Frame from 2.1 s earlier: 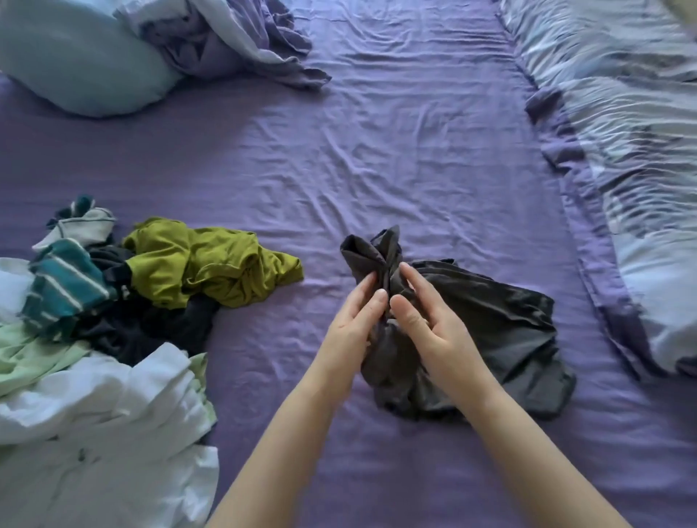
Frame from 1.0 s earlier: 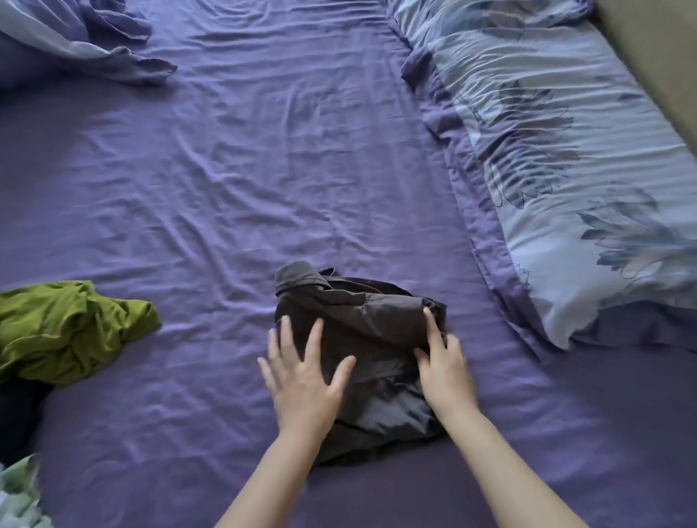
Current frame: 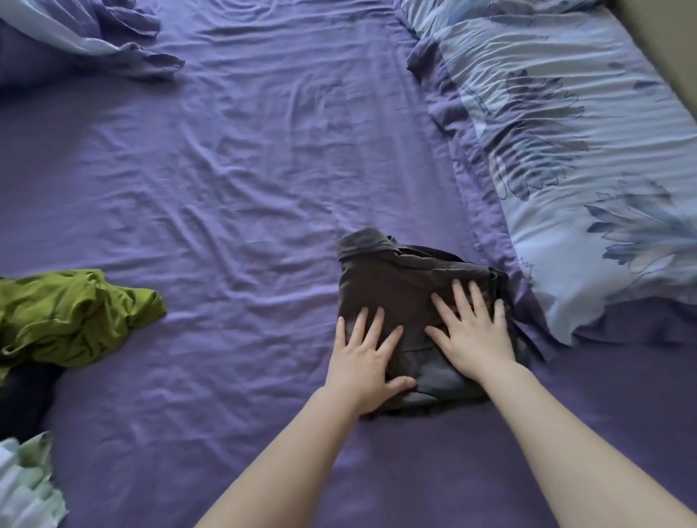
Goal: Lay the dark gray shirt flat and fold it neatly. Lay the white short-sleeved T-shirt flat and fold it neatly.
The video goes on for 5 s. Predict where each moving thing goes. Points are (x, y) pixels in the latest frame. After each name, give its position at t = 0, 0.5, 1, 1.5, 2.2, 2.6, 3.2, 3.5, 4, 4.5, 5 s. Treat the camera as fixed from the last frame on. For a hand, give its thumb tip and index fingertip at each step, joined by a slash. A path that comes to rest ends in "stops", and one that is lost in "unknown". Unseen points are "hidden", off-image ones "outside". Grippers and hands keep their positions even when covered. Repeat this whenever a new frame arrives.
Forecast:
dark gray shirt: (419, 321) (427, 292) stops
left hand: (413, 375)/(399, 320) (314, 427)/(294, 384) outside/(95, 511) outside unknown
right hand: (426, 327)/(434, 292) (351, 396)/(354, 351) (199, 518)/(203, 456) outside unknown

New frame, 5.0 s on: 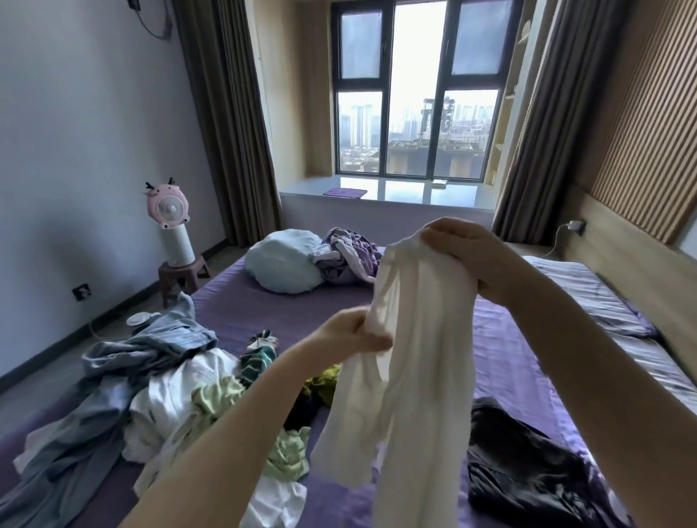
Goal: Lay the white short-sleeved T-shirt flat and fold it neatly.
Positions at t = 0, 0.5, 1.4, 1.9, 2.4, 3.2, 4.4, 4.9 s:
white short-sleeved T-shirt: (414, 381) (417, 382) (417, 426) (362, 471) outside outside (393, 515) (412, 519)
left hand: (392, 343)/(388, 332) (352, 327)/(368, 327) (319, 293)/(320, 299) (302, 308)/(293, 318) (268, 367)/(259, 379) (330, 439)/(330, 441) (424, 478)/(433, 471) (434, 462)/(440, 464)
right hand: (420, 234)/(418, 239) (515, 263)/(506, 264) (500, 284)/(499, 290) (520, 353)/(518, 357) (483, 419)/(478, 427) (434, 459)/(439, 470) (450, 505)/(458, 511) (473, 520)/outside

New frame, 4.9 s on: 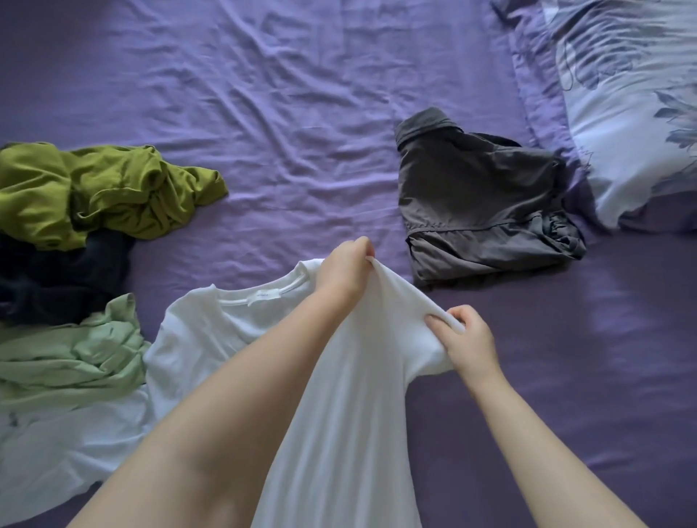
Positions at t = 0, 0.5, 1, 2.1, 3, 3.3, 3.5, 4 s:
white short-sleeved T-shirt: (343, 408) (331, 422) (336, 417) (260, 445) (155, 458) stops
bunch of light green and white clothes: (60, 397) (60, 397) (60, 397) (60, 397) (60, 397) (46, 381) (34, 383) outside
left hand: (359, 262)/(368, 258) (359, 311)/(367, 281) (375, 285)/(380, 278) (207, 348)/(194, 300) (89, 433)/(18, 407) (99, 440)/(37, 416) (44, 459)/(23, 432) unknown
right hand: (428, 318)/(441, 325) (421, 329)/(432, 328) (439, 329)/(444, 329) (305, 337)/(291, 322) (86, 423)/(28, 360) (97, 426)/(28, 371) (49, 454)/(13, 399) unknown

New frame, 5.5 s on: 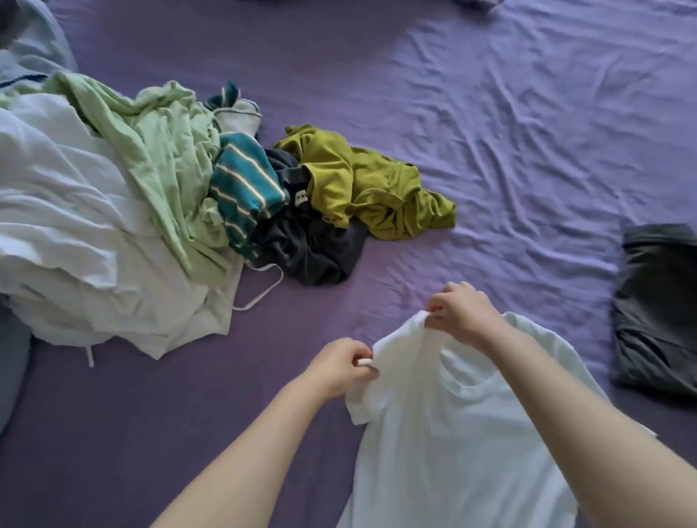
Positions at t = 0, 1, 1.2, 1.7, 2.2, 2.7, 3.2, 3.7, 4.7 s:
white short-sleeved T-shirt: (463, 457) (418, 401) (416, 372) (416, 372) (416, 372) (416, 372) (446, 372) (463, 377) (451, 399)
bunch of olive, black and teal striped clothes: (321, 201) (321, 201) (321, 201) (325, 187) (308, 154) (303, 148) stops
left hand: (375, 370)/(373, 367) (295, 298)/(281, 297) (305, 294)/(289, 273) (334, 261)/(336, 203) (299, 197)/(299, 137) (348, 198)/(344, 164) (397, 251)/(387, 251) (486, 295)/(499, 285) (521, 383)/(520, 328)
right hand: (423, 317)/(424, 307) (396, 268)/(402, 251) (485, 297)/(491, 280) (332, 233)/(348, 178) (306, 194)/(319, 144) (377, 222)/(384, 193) (506, 296)/(512, 298) (560, 315)/(571, 299) (577, 396)/(568, 365)

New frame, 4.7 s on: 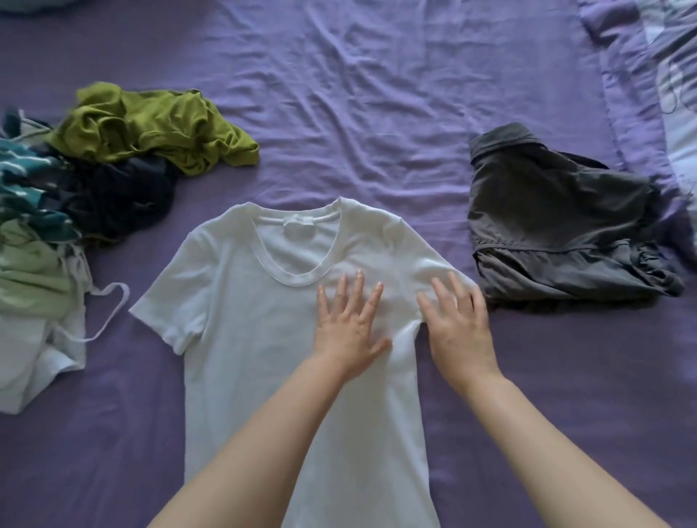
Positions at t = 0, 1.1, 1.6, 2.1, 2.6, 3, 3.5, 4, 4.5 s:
white short-sleeved T-shirt: (305, 370) (293, 424) (313, 401) (307, 348) (327, 354) (325, 355) (313, 353) (319, 349) (280, 351)
left hand: (391, 333)/(377, 277) outside/(182, 500) (296, 434)/(301, 389) (405, 287)/(404, 264) (405, 253)/(389, 244) (390, 242)/(382, 244) (318, 259)/(315, 235) (176, 292)/(155, 268) (199, 259)/(208, 262)
right hand: (445, 330)/(431, 302) outside/(421, 513) (413, 414)/(434, 380) (446, 299)/(464, 278) (397, 328)/(404, 291) (409, 333)/(408, 324) (377, 324)/(375, 300) (226, 325)/(227, 288) (220, 304)/(231, 277)

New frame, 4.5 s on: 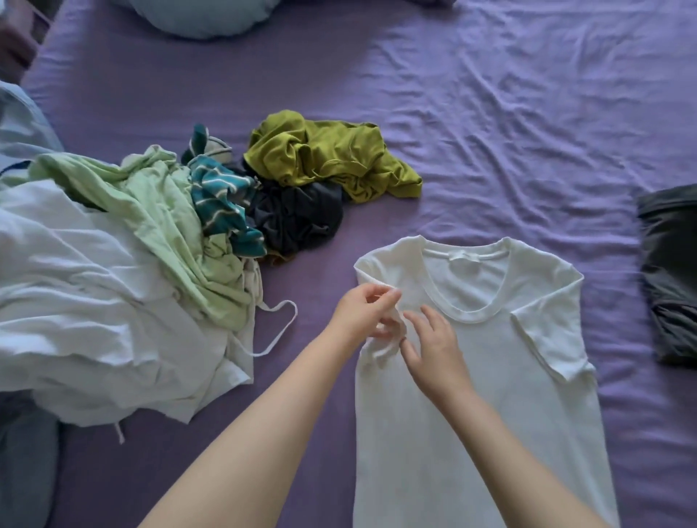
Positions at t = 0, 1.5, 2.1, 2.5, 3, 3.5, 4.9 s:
white short-sleeved T-shirt: (479, 392) (476, 431) (486, 431) (482, 414) (479, 356) (474, 330) (460, 324)
left hand: (396, 291)/(397, 294) outside outside (459, 399)/(430, 405) (418, 320)/(399, 323) (405, 240)/(378, 243) (528, 288)/(509, 278)
right hand: (403, 336)/(407, 309) outside outside (536, 406)/(572, 415) (550, 316)/(581, 323) (538, 247)/(558, 252) (530, 330)/(544, 284)

